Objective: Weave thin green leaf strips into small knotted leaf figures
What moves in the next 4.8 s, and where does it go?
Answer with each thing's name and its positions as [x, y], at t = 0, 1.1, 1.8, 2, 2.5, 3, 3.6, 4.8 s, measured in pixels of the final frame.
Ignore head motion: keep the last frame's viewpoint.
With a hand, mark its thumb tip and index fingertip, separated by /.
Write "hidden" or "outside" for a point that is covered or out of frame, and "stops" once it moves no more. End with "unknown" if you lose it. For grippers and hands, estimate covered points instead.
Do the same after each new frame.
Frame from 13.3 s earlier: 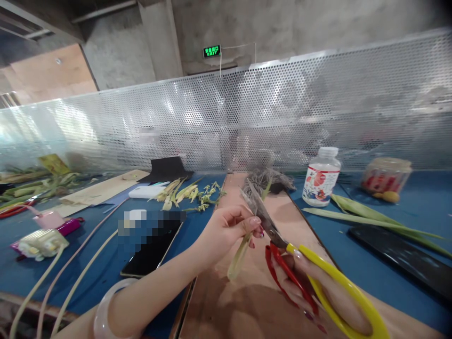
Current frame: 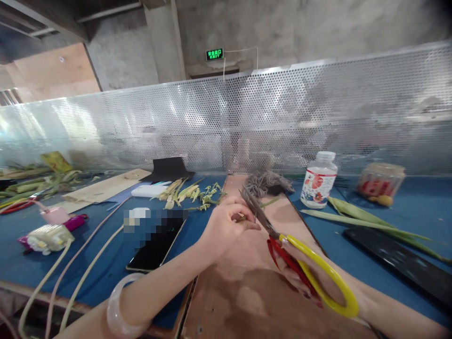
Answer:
scissors with red and yellow handles: [282, 245] [292, 231] [307, 209] [310, 205] [295, 221] [322, 229] stops
long pale green split leaf strip: hidden [252, 233] [266, 226] [249, 200] [258, 207] [262, 230] [284, 246] [271, 218]
left hand: [260, 225]/[254, 225] [234, 201]/[231, 198] [251, 225]/[251, 227] [245, 205]/[243, 206] [256, 210]/[258, 209] [264, 226]/[261, 233] [248, 215]/[268, 213] [257, 213]/[261, 206]
right hand: [279, 241]/[280, 265] [295, 216]/[292, 256] unknown

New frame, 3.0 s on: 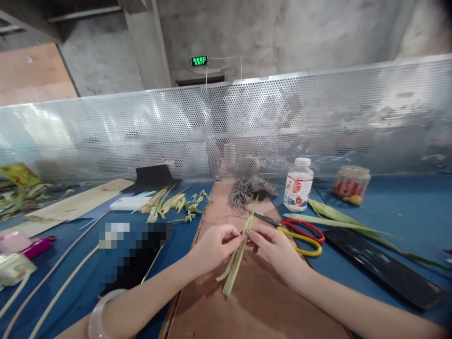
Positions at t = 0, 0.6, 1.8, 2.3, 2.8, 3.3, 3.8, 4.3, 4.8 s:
long pale green split leaf strip: [242, 245] [260, 264] [250, 232] [242, 235] [252, 243] [253, 243] [253, 246] [251, 250] [256, 246]
left hand: [247, 238]/[245, 245] [230, 228]/[249, 225] [240, 225]/[244, 216] [238, 216]/[238, 209] [246, 225]/[248, 216] [247, 226]/[250, 211] [247, 233]/[252, 213] [247, 238]/[250, 216] [248, 244]/[255, 217]
right hand: [246, 232]/[246, 241] [249, 247]/[251, 255] [243, 239]/[239, 229] [236, 232]/[233, 223] [249, 236]/[242, 223] [257, 240]/[245, 222] [254, 242]/[245, 225] [255, 242]/[245, 228] [262, 231]/[254, 221]

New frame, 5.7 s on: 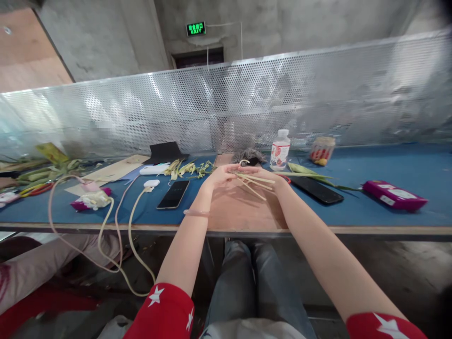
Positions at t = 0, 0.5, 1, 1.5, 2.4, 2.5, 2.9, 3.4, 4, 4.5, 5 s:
long pale green split leaf strip: [242, 177] [242, 174] [241, 172] [239, 177] [237, 177] [238, 177] [238, 178] [240, 180] [232, 170] stops
left hand: [236, 178]/[241, 165] [240, 181]/[246, 170] [238, 170]/[244, 167] [238, 173]/[242, 164] [237, 178]/[238, 162] [236, 178]/[237, 162] [236, 178]/[237, 163] [241, 178]/[245, 170] [233, 162]/[238, 159] stops
right hand: [245, 179]/[238, 172] [244, 174]/[242, 176] [244, 174]/[239, 174] [241, 175]/[238, 174] [242, 180]/[236, 175] [242, 182]/[236, 176] [245, 180]/[239, 176] [245, 171]/[240, 165] [236, 175]/[233, 164] [242, 170]/[236, 164] [238, 169]/[234, 166]

